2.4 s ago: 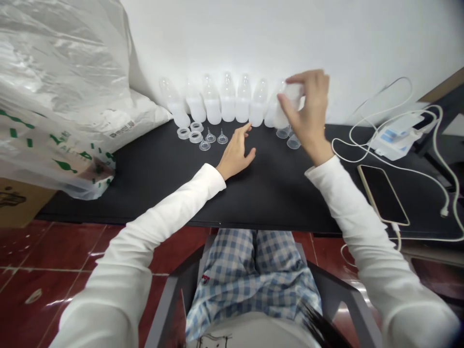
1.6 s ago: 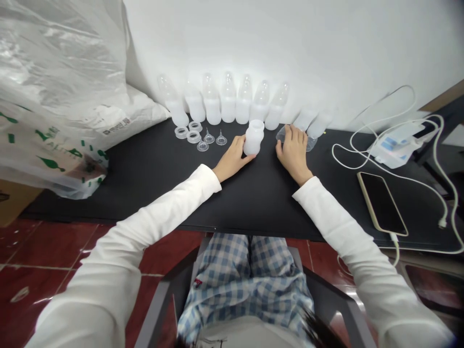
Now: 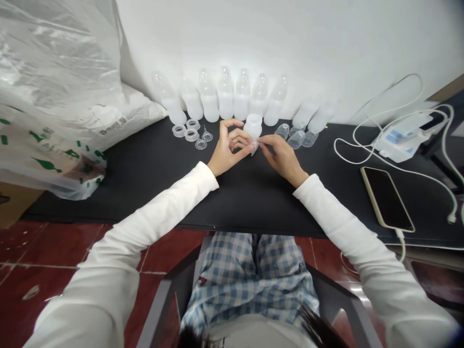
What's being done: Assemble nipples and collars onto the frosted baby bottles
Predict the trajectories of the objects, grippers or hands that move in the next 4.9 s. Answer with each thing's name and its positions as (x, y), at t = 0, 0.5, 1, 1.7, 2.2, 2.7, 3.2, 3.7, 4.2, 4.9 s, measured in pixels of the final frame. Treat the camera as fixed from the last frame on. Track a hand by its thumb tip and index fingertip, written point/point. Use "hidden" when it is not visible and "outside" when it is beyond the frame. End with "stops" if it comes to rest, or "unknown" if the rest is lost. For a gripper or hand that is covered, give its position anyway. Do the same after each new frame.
translucent screw collar: (191, 134) hidden hidden (254, 146) (255, 146) (254, 149) stops
left hand: (254, 148)/(243, 123) (198, 116)/(199, 120) unknown
right hand: (260, 147)/(256, 142) (262, 145)/(259, 144) (260, 145)/(257, 144) (261, 146)/(260, 141) (256, 147)/(264, 138) (257, 146)/(259, 147) (250, 151)/(258, 151) (256, 146)/(260, 147) (250, 151)/(255, 152) (249, 155)/(254, 148)

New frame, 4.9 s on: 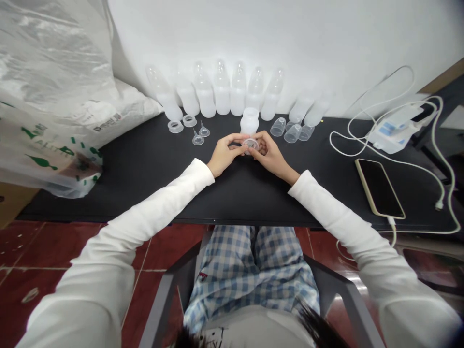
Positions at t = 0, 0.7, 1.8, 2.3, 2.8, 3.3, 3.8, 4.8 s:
left hand: (250, 147)/(249, 138) (249, 150)/(246, 139) (253, 148)/(252, 140) (253, 147)/(251, 140) (251, 144)/(249, 140) (249, 143)/(246, 140) (255, 145)/(247, 140) (255, 145)/(241, 146)

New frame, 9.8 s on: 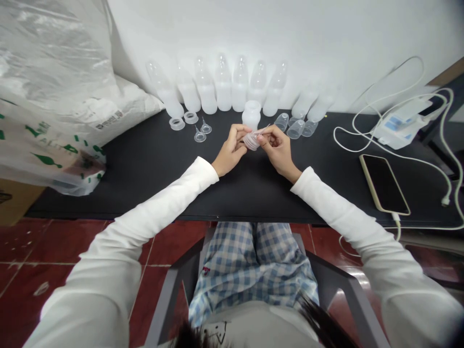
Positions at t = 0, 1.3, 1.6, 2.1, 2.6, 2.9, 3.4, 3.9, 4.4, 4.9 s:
frosted baby bottle: (252, 116) (252, 116) (252, 116) (250, 121) (256, 131) (256, 133) (247, 124) (253, 132) (253, 131) (246, 126)
clear bottle nipple: (254, 136) (255, 136) (257, 135) (274, 124) (279, 121) (278, 118) (266, 108) (276, 120) (275, 122) (265, 113)
translucent screw collar: (251, 141) (251, 138) (253, 137) (268, 125) (273, 123) (272, 122) (260, 113) (270, 124) (269, 125) (259, 116)
left hand: (253, 145)/(249, 133) (259, 147)/(251, 132) (259, 145)/(252, 129) (256, 137)/(245, 116) (253, 143)/(255, 123) (259, 144)/(255, 129) (251, 136)/(246, 125) (254, 144)/(252, 123) (251, 143)/(250, 124) (246, 137)/(242, 122)
right hand: (256, 137)/(258, 137) (256, 134)/(256, 135) (259, 131)/(258, 133) (274, 122)/(273, 119) (280, 117)/(277, 116) (281, 117)/(276, 113) (279, 122)/(273, 115) (270, 125)/(271, 124) (276, 121)/(267, 126) (275, 122)/(260, 120)

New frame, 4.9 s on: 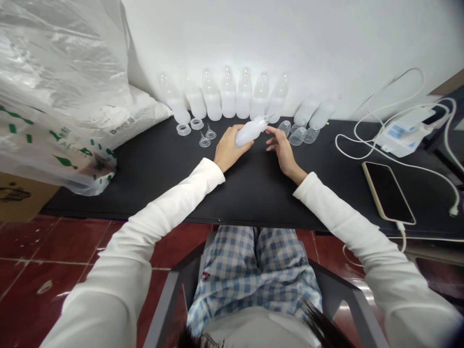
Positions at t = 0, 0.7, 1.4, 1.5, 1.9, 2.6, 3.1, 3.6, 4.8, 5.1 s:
frosted baby bottle: (249, 132) (257, 142) (259, 141) (259, 140) (252, 137) (256, 137) (255, 138) (262, 144) (244, 132) (245, 130)
clear bottle nipple: (268, 120) (277, 134) (274, 133) (274, 132) (272, 131) hidden hidden hidden (263, 128) (264, 125)
translucent screw collar: (262, 123) (272, 136) (274, 140) (274, 139) (267, 132) (270, 135) (270, 136) (276, 143) (257, 129) (258, 127)
left hand: (249, 143)/(245, 128) (256, 152)/(256, 136) (249, 145)/(262, 130) (249, 145)/(261, 129) (251, 146)/(253, 126) (252, 143)/(255, 125) (252, 145)/(256, 125) (250, 141)/(264, 131) (237, 138)/(244, 120) (240, 138)/(242, 119)
right hand: (277, 129)/(263, 127) (270, 132)/(266, 127) (274, 127)/(275, 142) (275, 127)/(272, 140) (266, 135)/(264, 128) (273, 128)/(275, 142) (271, 130)/(268, 134) (276, 125)/(273, 139) (280, 127)/(283, 118) (288, 119)/(286, 115)

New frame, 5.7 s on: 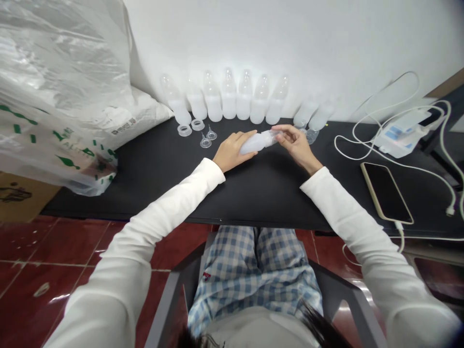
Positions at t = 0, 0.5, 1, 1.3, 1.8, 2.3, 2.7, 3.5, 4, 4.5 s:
frosted baby bottle: (255, 143) (263, 151) (259, 148) (260, 145) (267, 136) (299, 83) (290, 105) (293, 109) stops
translucent screw collar: (269, 138) (275, 149) (274, 142) (273, 141) (283, 121) (311, 62) (298, 87) (302, 94) stops
clear dome cap: (276, 135) (279, 137) (283, 139) (280, 139) (292, 119) (318, 55) (302, 78) (307, 84) stops
frosted baby bottle: (304, 113) (304, 113) (304, 113) (304, 113) (304, 113) (304, 113) (304, 113) (309, 112) (350, 51) (264, 138)
translucent screw collar: (185, 130) (185, 130) (185, 130) (185, 130) (185, 130) (185, 130) (185, 130) (187, 130) (186, 127) (232, 139)
left hand: (254, 152)/(255, 131) (260, 157)/(265, 141) (263, 159)/(262, 141) (262, 157)/(260, 139) (255, 143)/(258, 137) (242, 138)/(246, 136) (238, 139)/(242, 136) (186, 134)/(186, 130) (189, 129)/(185, 127) (233, 141)/(230, 138)
right hand: (277, 135)/(272, 130) (274, 129)/(280, 147) (276, 132)/(279, 140) (274, 131)/(279, 141) (279, 127)/(291, 119) (295, 74)/(318, 50) (286, 92)/(300, 80) (307, 110)/(312, 94) (340, 55)/(348, 45) (259, 135)/(263, 122)

